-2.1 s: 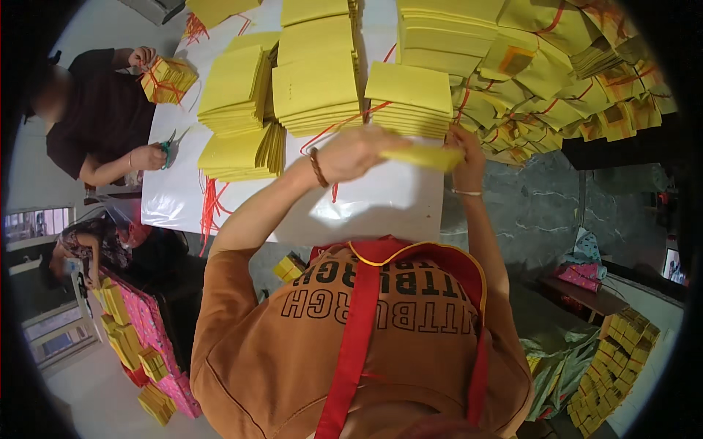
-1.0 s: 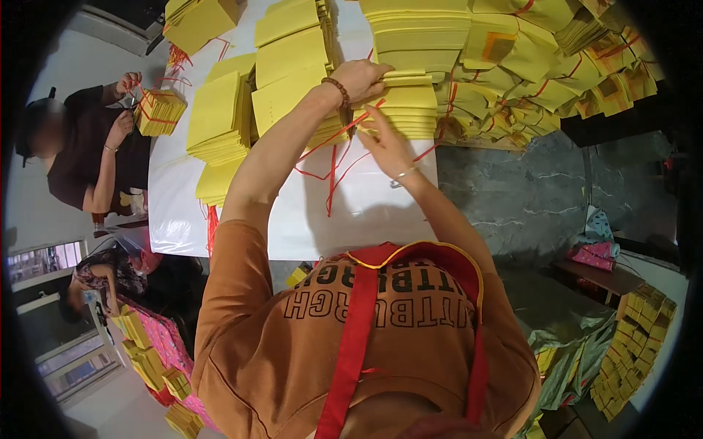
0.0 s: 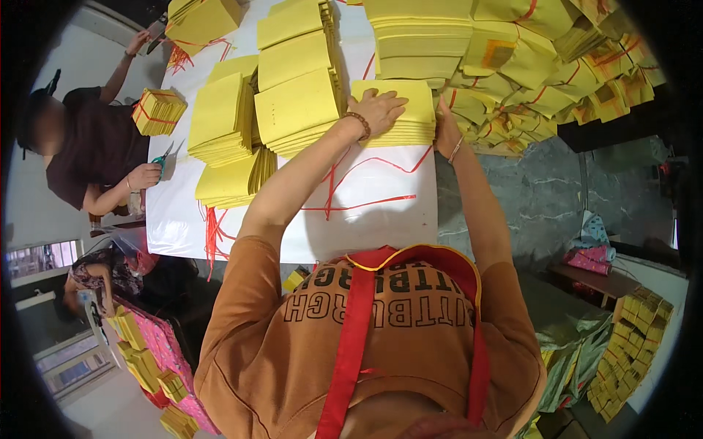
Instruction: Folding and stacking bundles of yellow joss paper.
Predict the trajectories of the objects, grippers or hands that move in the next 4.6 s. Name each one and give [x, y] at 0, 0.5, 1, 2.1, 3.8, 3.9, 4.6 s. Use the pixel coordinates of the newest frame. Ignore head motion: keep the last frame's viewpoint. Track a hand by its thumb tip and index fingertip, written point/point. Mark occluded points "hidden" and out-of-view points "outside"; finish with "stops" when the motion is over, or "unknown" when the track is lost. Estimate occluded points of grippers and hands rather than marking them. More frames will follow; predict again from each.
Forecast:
stack of folded yellow joss paper: [395, 112] [394, 109] [394, 110] [403, 116] [442, 129] [441, 129] [426, 134]
left hand: [403, 112]/[404, 103] [403, 121]/[406, 104] [401, 121]/[405, 105] [400, 109]/[384, 89] [405, 116]/[410, 92] [405, 117]/[409, 93] [404, 116]/[391, 96]
right hand: [440, 95]/[422, 100] [415, 106]/[428, 99] [413, 98]/[424, 104] [443, 98]/[423, 113] [424, 150]/[417, 130] [414, 152]/[414, 131] [437, 144]/[417, 129]

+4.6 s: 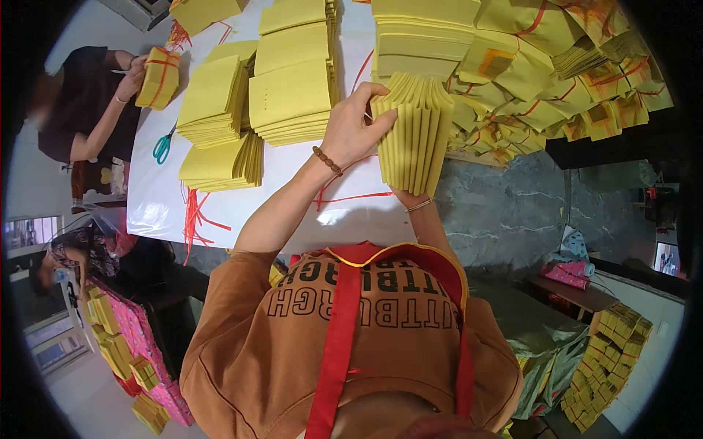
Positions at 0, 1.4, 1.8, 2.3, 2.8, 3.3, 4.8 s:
stack of folded yellow joss paper: [414, 132] [423, 145] [390, 192] [392, 189] [394, 196] [391, 195] [385, 162]
left hand: [394, 113]/[383, 92] [391, 171]/[376, 101] [360, 215]/[359, 152] [365, 214]/[364, 159] [385, 234]/[418, 179] [378, 206]/[378, 157] [355, 183]/[351, 152]
right hand: [424, 146]/[405, 129] [444, 165]/[449, 146] [402, 223]/[423, 174] [401, 221]/[408, 192] [405, 215]/[407, 194] [422, 198]/[439, 168] [413, 163]/[400, 150]

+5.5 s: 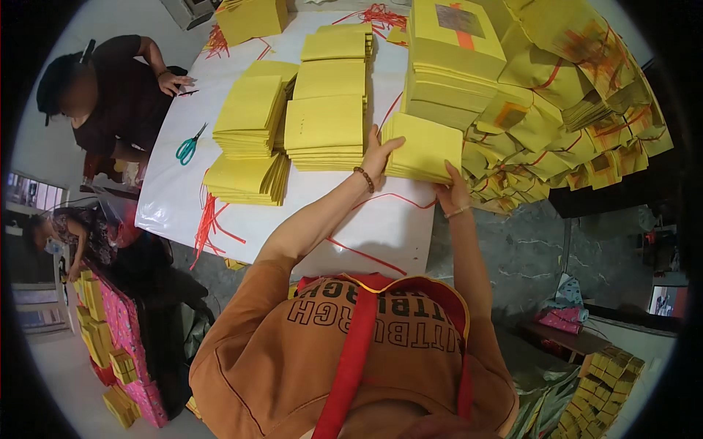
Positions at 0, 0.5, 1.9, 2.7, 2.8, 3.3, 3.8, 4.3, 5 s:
stack of folded yellow joss paper: [423, 149] [412, 142] stops
knotted red plastic string: [354, 236] [354, 236] [368, 220] [384, 236] stops
left hand: [402, 141]/[386, 128] [389, 130]/[371, 121] [365, 247]/[369, 230] [404, 114]/[409, 108] [407, 87]/[410, 80] [434, 41]/[432, 29] [440, 41]/[434, 33] [439, 35]/[433, 32] [437, 20]/[434, 20]
right hand: [447, 164]/[444, 161] [434, 153]/[436, 153] [421, 189]/[426, 181] [388, 231]/[394, 221] [403, 223]/[406, 215] [494, 108]/[489, 101] [483, 57]/[487, 48] [481, 57]/[482, 49] [483, 45]/[485, 41]

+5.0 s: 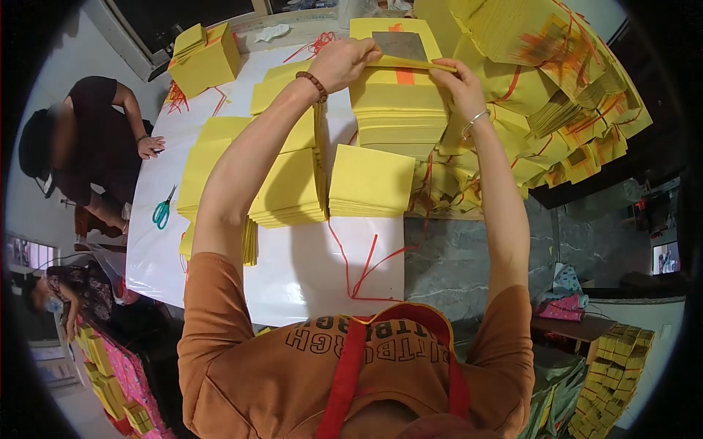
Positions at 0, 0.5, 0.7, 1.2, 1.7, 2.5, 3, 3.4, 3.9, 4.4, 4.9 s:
yellow joss paper with foil square: [399, 48] [393, 70] [389, 135] [354, 276] [351, 268] [351, 267] [351, 266] [351, 265] [349, 264] [335, 263] [290, 253]
left hand: [377, 55]/[375, 53] [346, 86]/[362, 54] [332, 143]/[358, 124] [321, 287]/[334, 276] [328, 285]/[325, 281] [326, 273]/[317, 248] [364, 290]/[371, 265] [358, 291]/[362, 268] [352, 283]/[359, 267] [329, 277]/[335, 259] [290, 272]/[290, 254]
right hand: [432, 71]/[434, 64] [437, 105]/[439, 89] [423, 180]/[426, 165] [378, 296]/[376, 286] [373, 290]/[376, 278] [370, 273]/[376, 255] [370, 279]/[376, 259] [358, 296]/[367, 269] [374, 281]/[369, 269] [365, 273]/[356, 264] [319, 270]/[312, 257]

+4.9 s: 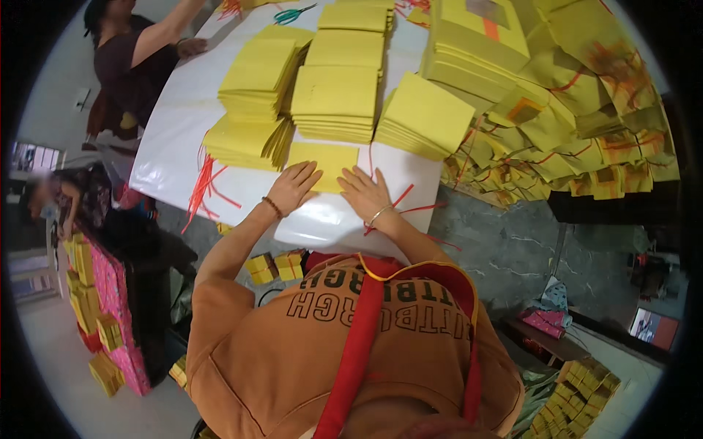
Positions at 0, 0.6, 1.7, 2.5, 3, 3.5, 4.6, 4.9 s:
yellow joss paper with foil square: [484, 13] [484, 13] [486, 12] [501, 75] [404, 207] [394, 221] [397, 205] [398, 206]
left hand: [313, 190]/[319, 171] [376, 123]/[380, 116] [472, 26]/[469, 22] [446, 70]/[475, 63] [359, 241]/[386, 227] [354, 239]/[367, 232] [372, 203]/[366, 182] [401, 217]/[407, 196]
right hand: [346, 194]/[342, 179] [343, 190]/[342, 181] [343, 190]/[340, 183] [428, 159]/[461, 152] [411, 228]/[416, 227] [406, 245]/[407, 244] [414, 219]/[425, 206] [414, 219]/[425, 205]

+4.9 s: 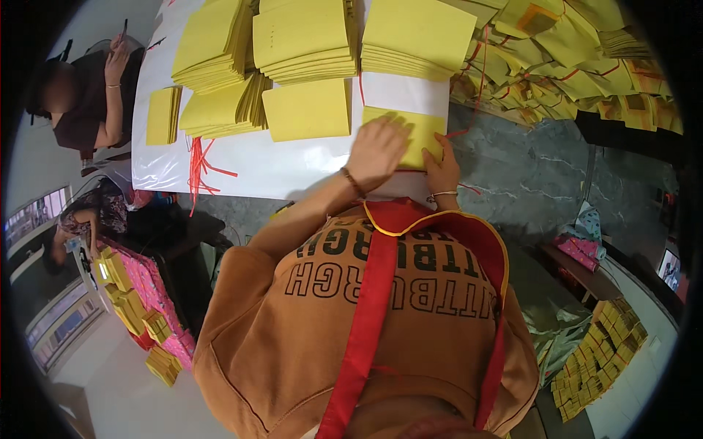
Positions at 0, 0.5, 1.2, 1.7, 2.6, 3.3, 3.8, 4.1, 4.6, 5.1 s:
yellow joss paper with foil square: [404, 139] [404, 139] [405, 135] [305, 112] stops
left hand: [408, 152]/[412, 127] [409, 165]/[417, 135] [408, 149]/[416, 131] [305, 129]/[313, 104] [324, 127]/[327, 112] outside outside outside outside outside
right hand: [426, 151]/[437, 134] [408, 179]/[418, 152] [459, 144]/[464, 126] [380, 159]/[374, 139] [346, 148]/[342, 134] [347, 145]/[341, 134] [348, 145]/[341, 134] [349, 146]/[340, 136] [347, 148]/[341, 135] [347, 145]/[340, 130]

